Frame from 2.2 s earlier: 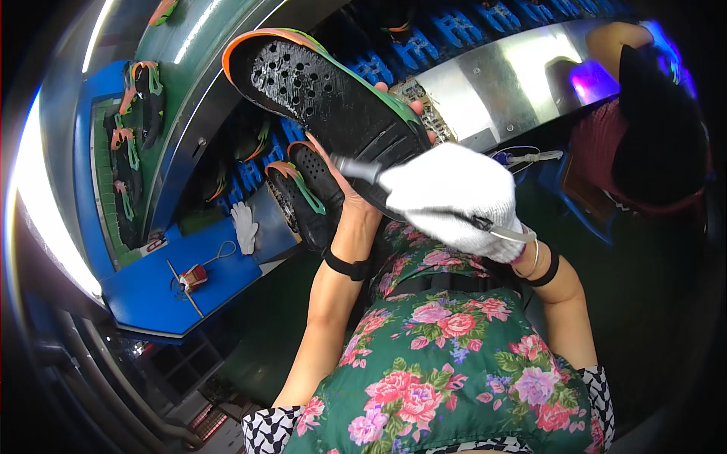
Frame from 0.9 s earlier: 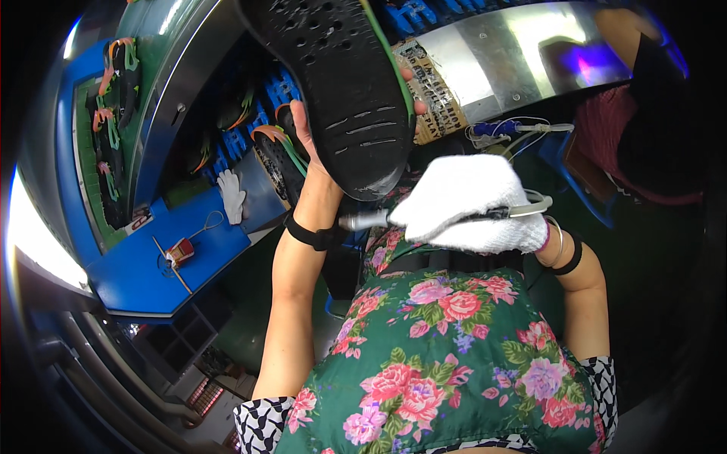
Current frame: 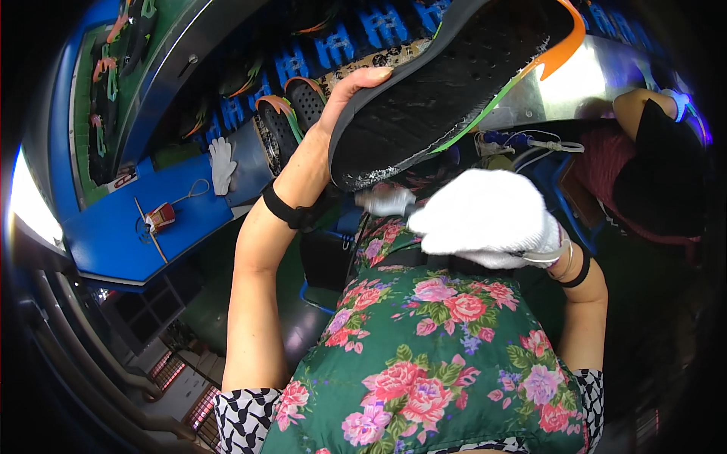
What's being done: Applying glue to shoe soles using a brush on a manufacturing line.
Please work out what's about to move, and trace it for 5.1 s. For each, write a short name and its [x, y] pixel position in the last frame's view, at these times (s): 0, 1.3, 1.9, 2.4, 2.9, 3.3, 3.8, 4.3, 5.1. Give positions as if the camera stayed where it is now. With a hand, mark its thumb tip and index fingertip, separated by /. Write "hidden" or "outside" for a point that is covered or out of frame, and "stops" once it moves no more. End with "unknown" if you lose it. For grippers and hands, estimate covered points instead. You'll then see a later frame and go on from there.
glue brush: [407, 209] [462, 77] [486, 180] [495, 144] [480, 125] [485, 125] [531, 124] [537, 135] [483, 131]
black sole with orange-green trim: [449, 96] [413, 92] [317, 44] [248, 56] outside outside stops
left hand: [371, 67]/[414, 74] [363, 85]/[425, 91] [276, 71]/[362, 57] [228, 113]/[289, 55] outside outside unknown
right hand: [447, 247]/[424, 238] [469, 136]/[453, 109] [516, 192]/[524, 179] [517, 153]/[520, 136] [497, 134]/[496, 122] [499, 132]/[497, 119] [538, 138]/[548, 127] [542, 149]/[551, 141] [501, 170]/[496, 160]

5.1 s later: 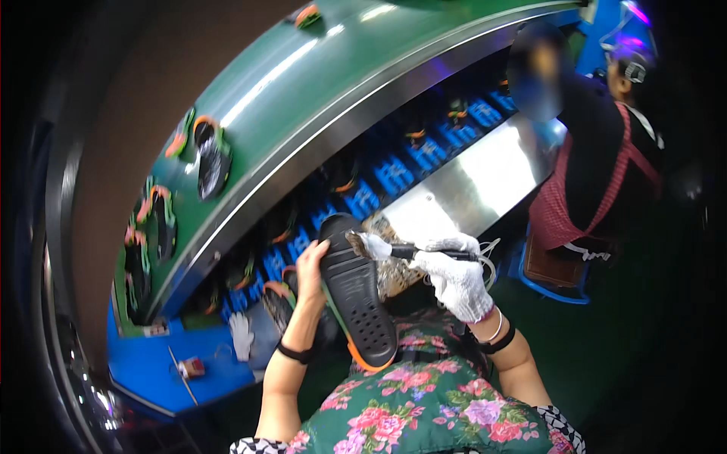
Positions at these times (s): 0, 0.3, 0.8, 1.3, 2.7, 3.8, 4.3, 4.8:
glue brush: [400, 251] [372, 250] [357, 237] [336, 236] [335, 275] [354, 291] [359, 298] [361, 298]
black sole with orange-green trim: [357, 293] [370, 292] [357, 267] [369, 253] [338, 259] [319, 247] [309, 246] [311, 241]
left hand: [321, 244]/[321, 235] [327, 280]/[393, 282] [307, 274]/[351, 243] [330, 273]/[382, 251] [308, 287]/[357, 264] [292, 270]/[350, 253] [272, 275]/[336, 250] [275, 271]/[339, 247]
right hand: [425, 269]/[415, 263] [393, 259]/[381, 247] [379, 261]/[367, 243] [373, 271]/[358, 256] [363, 299]/[345, 288] [380, 313]/[369, 298] [385, 320]/[371, 310] [386, 315]/[380, 307]

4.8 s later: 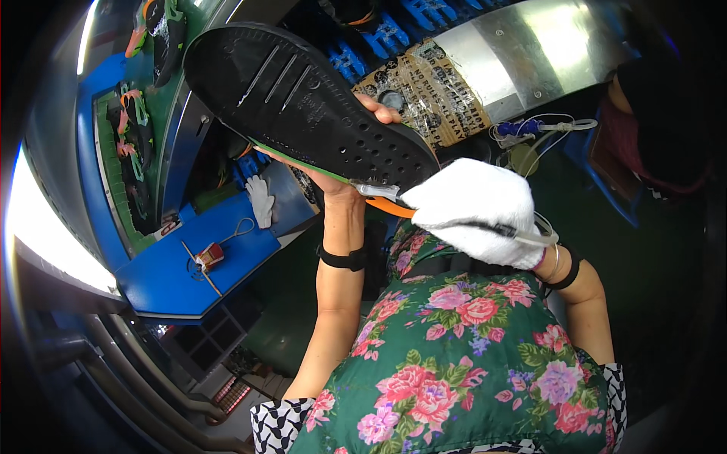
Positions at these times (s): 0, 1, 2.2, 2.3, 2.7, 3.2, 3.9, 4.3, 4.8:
glue brush: [398, 195] [401, 191] [406, 201] [405, 203] [408, 202] [415, 192] [414, 202] [426, 184] [426, 187]
black sole with orange-green trim: [309, 117] [284, 119] [272, 115] [272, 114] [279, 105] [276, 110] [278, 108] [282, 107] [286, 113]
left hand: [264, 153]/[360, 103] [264, 140]/[333, 99] [263, 138]/[336, 93] [262, 139]/[336, 93] [250, 152]/[341, 84] [270, 142]/[337, 89] [278, 135]/[341, 88] [290, 135]/[344, 90] [287, 130]/[350, 98]
right hand: [431, 223]/[427, 217] [436, 226]/[422, 219] [436, 245]/[416, 238] [436, 251]/[415, 242] [445, 262]/[416, 247] [450, 245]/[425, 236] [443, 260]/[424, 243] [447, 236]/[428, 229] [460, 223]/[450, 213]

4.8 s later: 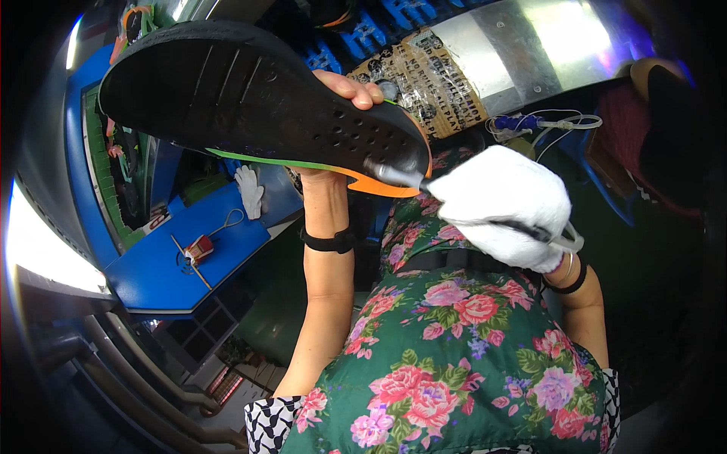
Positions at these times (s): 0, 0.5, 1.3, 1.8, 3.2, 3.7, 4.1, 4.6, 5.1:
glue brush: [420, 183] [411, 180] [403, 204] [410, 209] [421, 200] [437, 104] [429, 130] [405, 83] [377, 81]
black sole with orange-green trim: [273, 104] [315, 82] [345, 91] [372, 99] [446, 115] [412, 109] [403, 106] [398, 94] [393, 97]
left hand: [274, 122]/[342, 88] [277, 112]/[369, 86] [283, 98]/[391, 81] [284, 73]/[390, 41] [416, 58]/[455, 96] [383, 100]/[425, 94] [350, 123]/[394, 102] [338, 121]/[419, 80] [356, 125]/[417, 96]
right hand: [455, 221]/[445, 211] [438, 225]/[423, 216] [437, 238]/[420, 235] [445, 242]/[432, 239] [459, 231]/[445, 228] [463, 128]/[452, 114] [458, 169]/[442, 156] [454, 151]/[433, 132] [431, 164]/[395, 126]

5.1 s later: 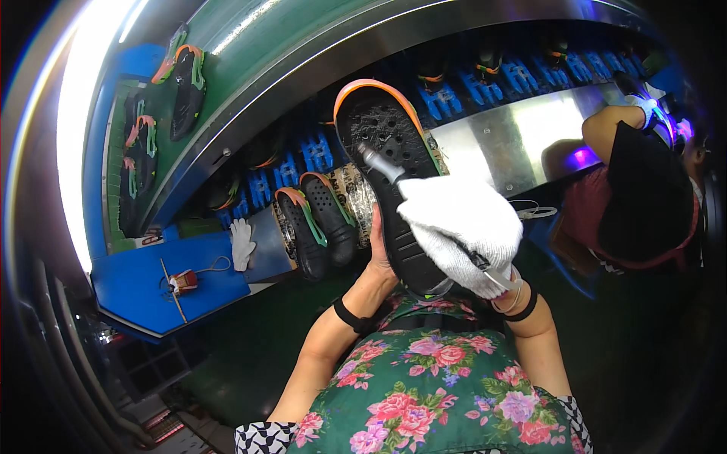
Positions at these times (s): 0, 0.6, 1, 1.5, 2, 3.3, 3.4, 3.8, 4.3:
glue brush: [400, 177] [381, 213] [390, 218] [394, 224] [399, 270] [408, 249] [406, 258] [407, 270] [399, 258]
black sole with orange-green trim: [395, 187] [376, 171] [362, 163] [348, 161] [348, 171] [424, 176] [427, 176] [437, 195] [430, 180]
left hand: [363, 206]/[413, 190] [351, 190]/[412, 172] [333, 180]/[403, 145] [320, 175]/[392, 136] [313, 177]/[381, 138] [356, 162]/[408, 162] [364, 160]/[410, 163] [384, 171]/[418, 181] [374, 166]/[406, 173]
right hand: [425, 239]/[408, 210] [411, 245]/[399, 231] [416, 249]/[406, 233] [411, 263]/[400, 257] [417, 277]/[416, 272] [431, 291]/[415, 282] [430, 296]/[412, 287] [431, 305]/[415, 298] [424, 295]/[410, 290]

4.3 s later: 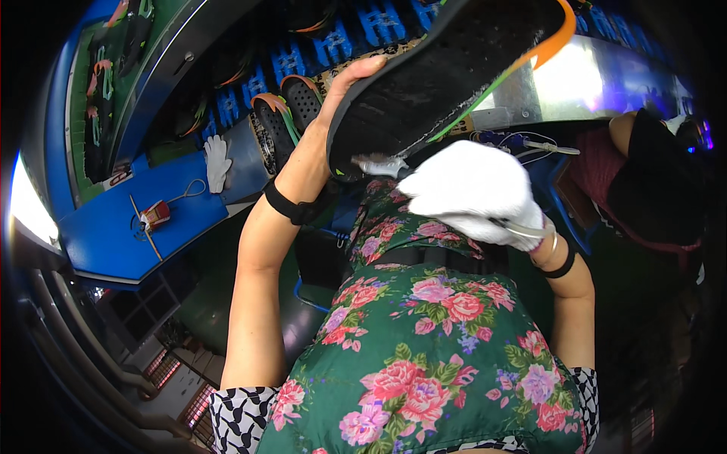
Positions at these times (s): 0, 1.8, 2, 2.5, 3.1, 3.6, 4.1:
glue brush: [400, 171] [442, 125] [451, 125] [499, 120] [547, 127] [534, 108] [524, 102]
black sole with orange-green trim: [443, 79] outside outside stops
black sole with orange-green trim: hidden hidden hidden hidden hidden outside [429, 63]
left hand: [370, 57]/[412, 69] outside [166, 0]/outside unknown
right hand: [429, 223]/[413, 215] [462, 134]/[460, 115] [468, 134]/[464, 116] [511, 135]/[514, 124] [556, 144]/[557, 131] [542, 124]/[545, 115] [535, 139]/[544, 124]

